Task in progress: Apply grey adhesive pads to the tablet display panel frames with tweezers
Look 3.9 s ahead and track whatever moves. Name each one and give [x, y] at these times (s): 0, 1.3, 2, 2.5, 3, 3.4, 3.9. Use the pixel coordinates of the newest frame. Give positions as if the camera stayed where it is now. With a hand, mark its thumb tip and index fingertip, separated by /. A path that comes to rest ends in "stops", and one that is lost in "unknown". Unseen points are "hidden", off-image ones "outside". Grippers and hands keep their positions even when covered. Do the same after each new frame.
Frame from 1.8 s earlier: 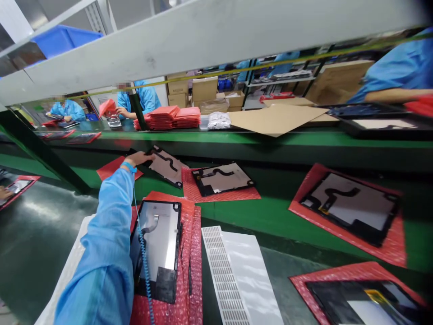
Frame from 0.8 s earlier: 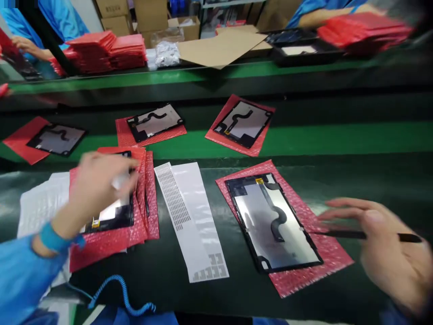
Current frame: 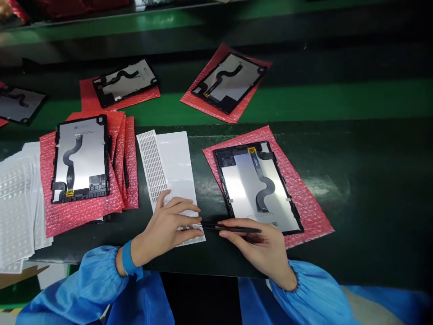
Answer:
black tweezers: [231, 228] [254, 156] [250, 157] [250, 157] [261, 151] [197, 194] [170, 191]
left hand: [203, 235]/[201, 225] [231, 195]/[227, 185] [232, 191]/[229, 182] [231, 191]/[229, 172] [233, 197]/[233, 171] [166, 218]/[164, 194] [160, 206]/[160, 199]
right hand: [220, 230]/[219, 224] [248, 153]/[263, 143] [247, 157]/[269, 152] [247, 158]/[268, 152] [256, 153]/[269, 139] [190, 202]/[191, 195] [164, 198]/[166, 190]

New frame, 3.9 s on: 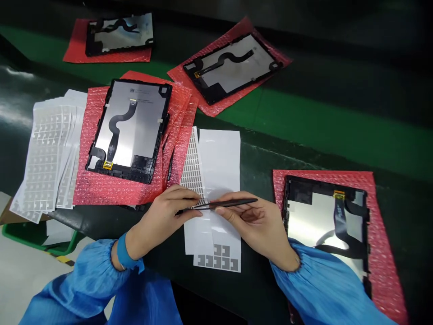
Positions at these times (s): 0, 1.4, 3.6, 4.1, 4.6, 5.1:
black tweezers: [225, 204] [362, 210] hidden hidden hidden [386, 303]
tablet display panel with flex cable: [326, 230] [326, 230] [351, 69] [360, 87] stops
red bubble wrap sleeve: [335, 230] [335, 230] [338, 70] [380, 88] stops
tablet display panel with flex cable: [232, 68] [232, 68] hidden hidden [409, 304] [322, 231]
red bubble wrap sleeve: [229, 69] [229, 69] hidden hidden outside [319, 216]
left hand: [201, 214]/[203, 206] [303, 241]/[304, 222] unknown
right hand: [216, 211]/[218, 200] [339, 210]/[344, 208] [374, 70]/[376, 54] unknown

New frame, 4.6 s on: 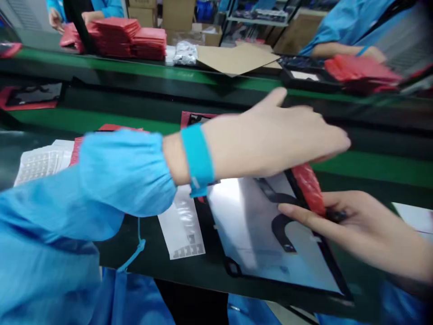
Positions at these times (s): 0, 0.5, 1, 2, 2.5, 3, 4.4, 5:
black tweezers: [335, 215] [256, 230] [222, 241] [245, 179] [242, 180] [242, 180] [232, 196] [179, 203]
tablet display panel with flex cable: [271, 230] [242, 209] stops
red bubble wrap sleeve: [306, 185] [238, 200] stops
left hand: [267, 147]/[272, 148] [204, 248]/[199, 233] [203, 243]/[199, 237] [219, 219]/[215, 211] [224, 207]/[224, 202] [224, 207]/[225, 202] [178, 217]/[179, 193] [169, 218]/[164, 212]
right hand: [275, 211]/[303, 231] [243, 219]/[241, 226] [212, 242]/[210, 235] [242, 180]/[253, 172] [237, 179]/[249, 174] [236, 179]/[248, 174] [225, 197]/[225, 194] [176, 206]/[177, 202]

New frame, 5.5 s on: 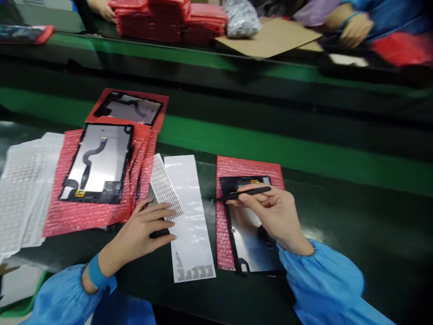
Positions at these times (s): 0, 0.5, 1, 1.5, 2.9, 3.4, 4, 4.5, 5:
black tweezers: [244, 193] [263, 196] [261, 196] [267, 191] [125, 174] [124, 178] [239, 203] [398, 237] [264, 263]
tablet display panel with flex cable: [97, 163] [97, 163] [97, 163] [97, 163] [112, 168] [100, 165] [177, 207] [282, 227] [282, 227]
red bubble wrap sleeve: [93, 179] [93, 179] [93, 179] [93, 179] [115, 184] [103, 180] [198, 144] [281, 208] [281, 208]
wide white sheet of grey adhesive pads: [189, 217] [189, 217] [189, 217] [189, 217] [189, 217] [189, 217] [189, 217] [192, 218] [212, 209]
narrow white sheet of small adhesive strips: [171, 203] [171, 203] [171, 203] [171, 203] [171, 203] [171, 203] [171, 203] [166, 193] [169, 207]
left hand: [177, 235]/[177, 226] [232, 223]/[236, 213] [233, 220]/[235, 208] [231, 219]/[234, 203] [76, 174]/[68, 182] [73, 164]/[57, 177] [176, 182]/[174, 166] [215, 237]/[217, 209] [200, 274]/[218, 234]
right hand: [234, 196]/[235, 193] [255, 198]/[256, 194] [254, 198]/[256, 194] [258, 193]/[258, 192] [104, 188]/[130, 183] [99, 186]/[127, 187] [175, 234]/[199, 165] [365, 204]/[338, 218] [254, 266]/[245, 259]

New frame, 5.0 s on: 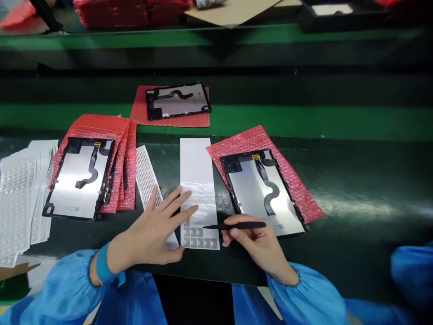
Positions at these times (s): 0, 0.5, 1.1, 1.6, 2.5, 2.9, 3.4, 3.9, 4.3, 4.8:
black tweezers: [235, 226] [216, 221] [216, 220] [215, 220] [261, 161] [260, 161] [260, 161] [261, 160] [273, 157] [167, 203]
left hand: [185, 246]/[198, 209] [192, 223]/[188, 217] [191, 222]/[188, 219] [190, 222]/[187, 218] [238, 196]/[238, 186] [239, 195]/[238, 184] [238, 196]/[235, 178] [243, 203]/[238, 178] [231, 199]/[239, 166] [154, 215]/[153, 210]
right hand: [226, 229]/[221, 226] [209, 223]/[212, 219] [208, 222]/[210, 218] [208, 220]/[211, 220] [252, 159]/[266, 152] [252, 160]/[267, 151] [252, 160]/[266, 151] [256, 157]/[272, 151] [271, 156]/[278, 155] [159, 210]/[162, 203]

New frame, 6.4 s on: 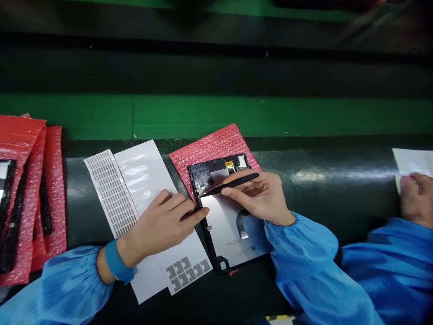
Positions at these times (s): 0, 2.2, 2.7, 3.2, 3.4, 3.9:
black tweezers: [230, 184] hidden hidden hidden hidden [382, 252]
tablet display panel with flex cable: [5, 199] [23, 219] outside [217, 192] [222, 213] [237, 225]
red bubble wrap sleeve: [17, 172] [57, 176] outside [140, 150] [165, 173] [181, 186]
left hand: [193, 219]/[205, 209] outside unknown
right hand: [218, 189]/[223, 185] outside unknown

